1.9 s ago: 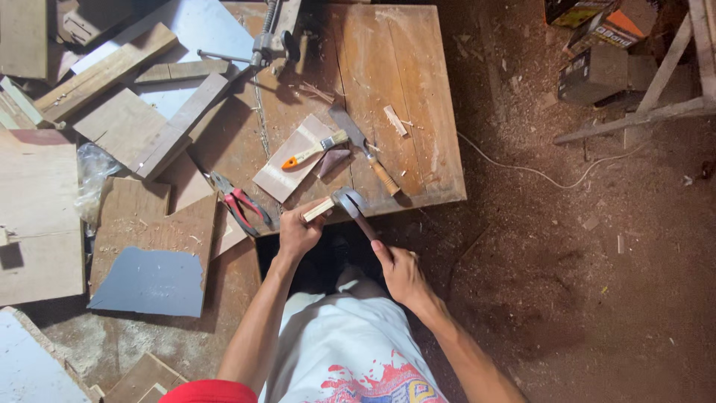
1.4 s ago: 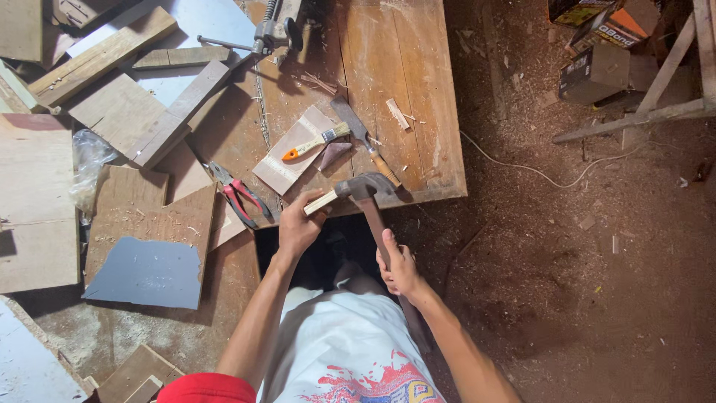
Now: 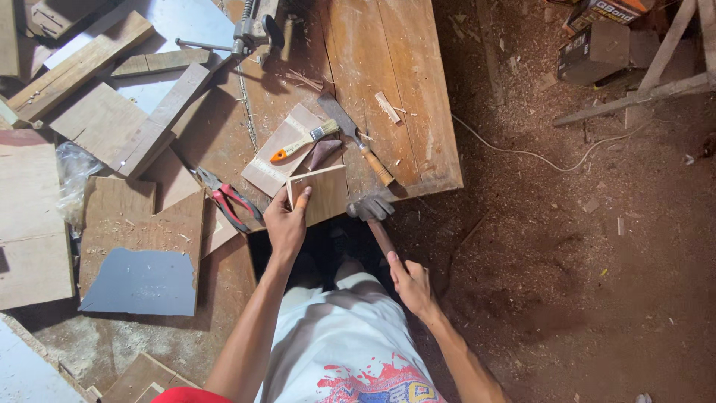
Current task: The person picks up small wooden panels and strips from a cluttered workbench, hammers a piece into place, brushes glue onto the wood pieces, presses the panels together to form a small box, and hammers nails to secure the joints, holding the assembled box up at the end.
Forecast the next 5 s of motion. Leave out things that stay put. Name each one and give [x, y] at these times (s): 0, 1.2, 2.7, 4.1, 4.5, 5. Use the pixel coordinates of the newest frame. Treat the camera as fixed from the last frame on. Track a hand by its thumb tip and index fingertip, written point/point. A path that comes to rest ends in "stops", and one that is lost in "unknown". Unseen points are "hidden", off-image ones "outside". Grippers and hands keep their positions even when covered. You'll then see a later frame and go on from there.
claw hammer: [383, 241] [421, 187] [380, 156] [366, 173] [382, 176] [398, 182]
small square wooden panel: [319, 193] [374, 161] [336, 146] [339, 159] [345, 161] [357, 151]
left hand: [308, 190]/[300, 182] [358, 127]/[348, 121] [334, 142]/[346, 126] [341, 141]/[344, 123] [348, 144]/[349, 126] [359, 132]/[358, 116]
right hand: [391, 251]/[398, 280] [400, 195]/[413, 191] [394, 175]/[401, 172] [381, 169]/[378, 169] [401, 172]/[398, 172] [411, 184]/[409, 176]

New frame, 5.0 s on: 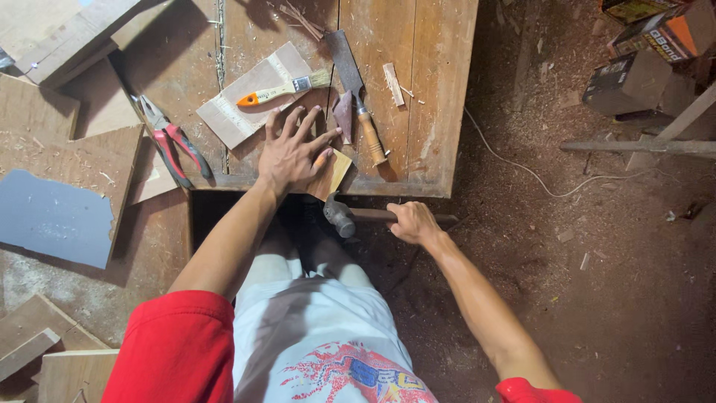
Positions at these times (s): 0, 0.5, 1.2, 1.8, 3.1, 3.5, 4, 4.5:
claw hammer: [375, 216] [374, 227] [314, 237] [339, 252] [373, 262] [370, 263] [399, 270] [415, 240]
small square wooden panel: [328, 174] [320, 176] [291, 184] [318, 179] [365, 193] [370, 196] [369, 194] [355, 177]
left hand: [335, 150]/[341, 126] [326, 153]/[332, 129] [300, 159]/[307, 128] [334, 165]/[329, 137] [376, 178]/[366, 154] [377, 185]/[370, 159] [376, 178]/[370, 149] [363, 153]/[340, 134]
right hand: [390, 223]/[390, 212] [370, 247]/[382, 253] [326, 261]/[347, 277] [346, 275]/[354, 307] [382, 290]/[373, 315] [377, 298]/[375, 322] [409, 282]/[403, 311] [422, 246]/[415, 275]

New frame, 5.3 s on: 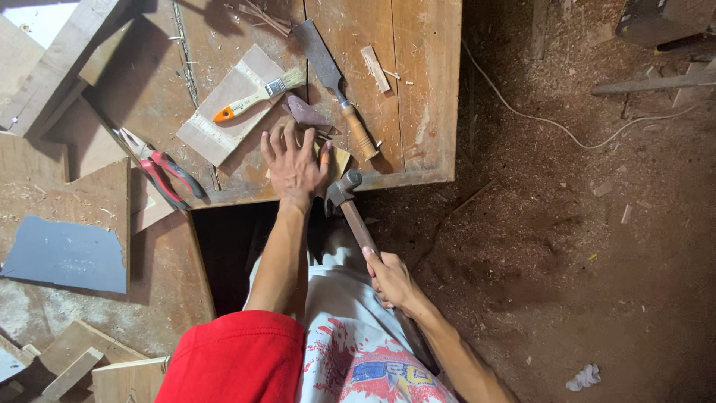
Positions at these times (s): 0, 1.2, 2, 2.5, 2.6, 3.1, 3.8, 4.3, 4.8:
claw hammer: [361, 233] [366, 259] [353, 262] [341, 268] [349, 273] [421, 359] [393, 302] [419, 317] [399, 319]
small square wooden panel: [324, 163] [336, 187] [337, 195] [335, 205] [334, 207] [322, 169] [311, 175] [292, 189] [292, 189]
left hand: [329, 145]/[310, 133] [335, 165]/[314, 150] [340, 170]/[316, 151] [338, 181]/[317, 160] [336, 183]/[316, 161] [295, 163]/[274, 142] [333, 169]/[313, 143] [365, 288]/[376, 273] [368, 293]/[382, 246]
right hand: [368, 246]/[375, 272] [371, 270]/[376, 295] [359, 286]/[366, 294] [348, 299]/[353, 304] [349, 303]/[348, 311] [401, 361]/[388, 374] [384, 338]/[393, 348] [417, 376]/[416, 376] [405, 357]/[406, 374]

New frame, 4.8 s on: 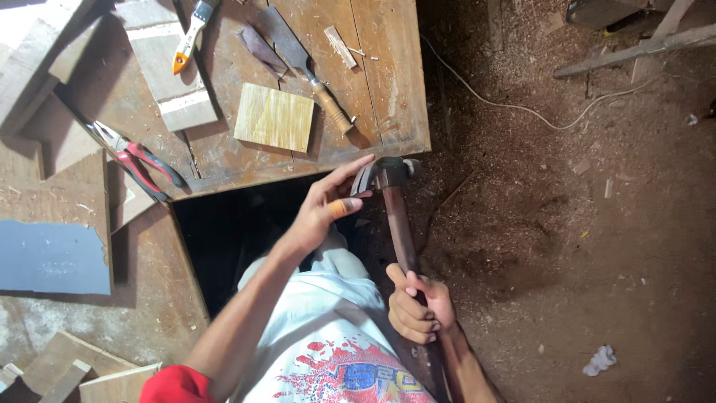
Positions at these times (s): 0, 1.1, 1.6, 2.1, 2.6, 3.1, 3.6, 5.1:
claw hammer: [401, 235] [410, 273] [394, 268] [330, 174] [322, 170] [340, 202] [359, 233] [318, 204]
small square wooden panel: [274, 118] [278, 126] [282, 124] [272, 113] [266, 111] [267, 117] [276, 144] [243, 175]
left hand: [365, 206]/[374, 160] [294, 164]/[299, 123] [274, 111]/[265, 83] [264, 103]/[256, 74] [263, 106]/[256, 75] [263, 107]/[247, 77] [295, 157]/[251, 120] [245, 181]/[253, 157]
right hand: [413, 271]/[416, 290] [406, 301]/[409, 317] [373, 295]/[381, 300] [331, 194]/[340, 202] [321, 192]/[331, 203] [333, 217]/[345, 235] [352, 244]/[357, 265] [306, 234]/[317, 234]

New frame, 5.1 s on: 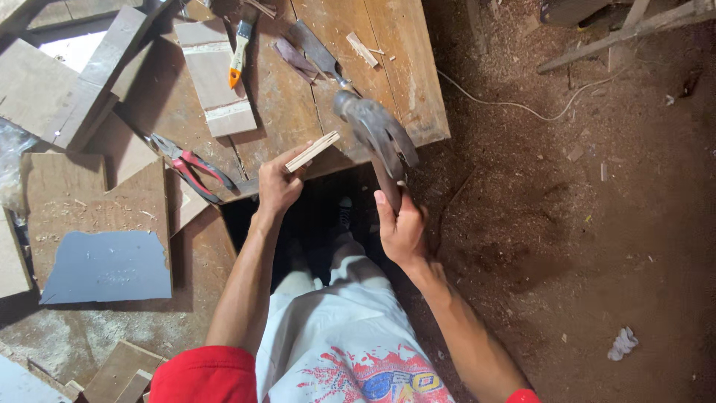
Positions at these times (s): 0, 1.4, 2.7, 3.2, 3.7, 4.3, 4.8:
claw hammer: [383, 168] [364, 210] [312, 201] [319, 203] [324, 187] [329, 193] [330, 180]
left hand: [303, 164]/[310, 141] [280, 166]/[286, 122] [281, 164]/[281, 123] [281, 165]/[280, 124] [280, 155]/[280, 121] stops
right hand: [377, 194]/[381, 198] [372, 225]/[372, 236] [335, 214]/[343, 213] [336, 213]/[345, 219] [339, 198]/[347, 206] [337, 203]/[349, 210] [352, 193]/[360, 195]

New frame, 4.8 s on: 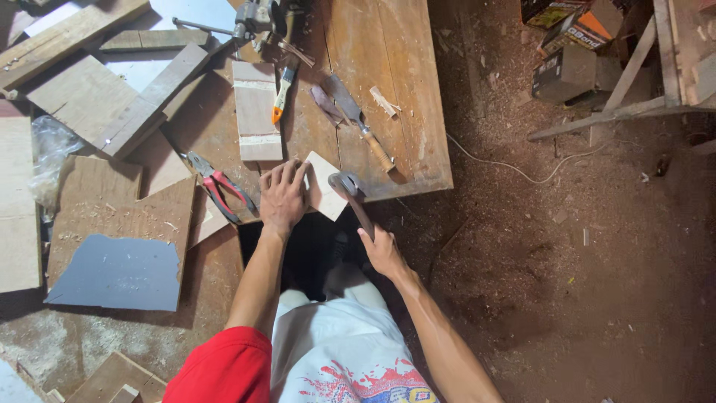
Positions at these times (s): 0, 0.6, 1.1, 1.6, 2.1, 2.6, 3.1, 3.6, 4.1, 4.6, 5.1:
claw hammer: [358, 210] [401, 134] [446, 75] [424, 52] stops
small square wooden panel: [323, 186] [336, 179] [343, 173] [343, 173] [343, 173] [349, 175] [331, 153] [332, 134] [325, 133] [340, 136] [338, 140]
orange-tipped paintbrush: [284, 90] [284, 90] [284, 90] [307, 93] [331, 103] [361, 217] [387, 141] [360, 156] [386, 128] [383, 125] [359, 128]
grooved rectangular wooden board: [257, 112] [257, 112] [257, 112] [279, 114] [275, 111] [288, 104] stops
left hand: [305, 185]/[308, 155] [318, 176]/[319, 150] [320, 129]/[292, 104] [299, 119]/[266, 107] [294, 141]/[271, 119] [350, 161]/[326, 137] [310, 131]/[317, 134] [301, 119]/[309, 110] [296, 123]/[303, 110] [298, 130]/[317, 112] [288, 130]/[314, 114]
right hand: [360, 227]/[367, 230] [377, 172]/[384, 169] [400, 151]/[397, 118] [332, 91]/[317, 78] [340, 87]/[337, 76] [378, 176]/[376, 177] [411, 95]/[406, 94] [388, 107]/[387, 99] [420, 98]/[424, 91] [428, 98]/[429, 89] [407, 97]/[408, 86]

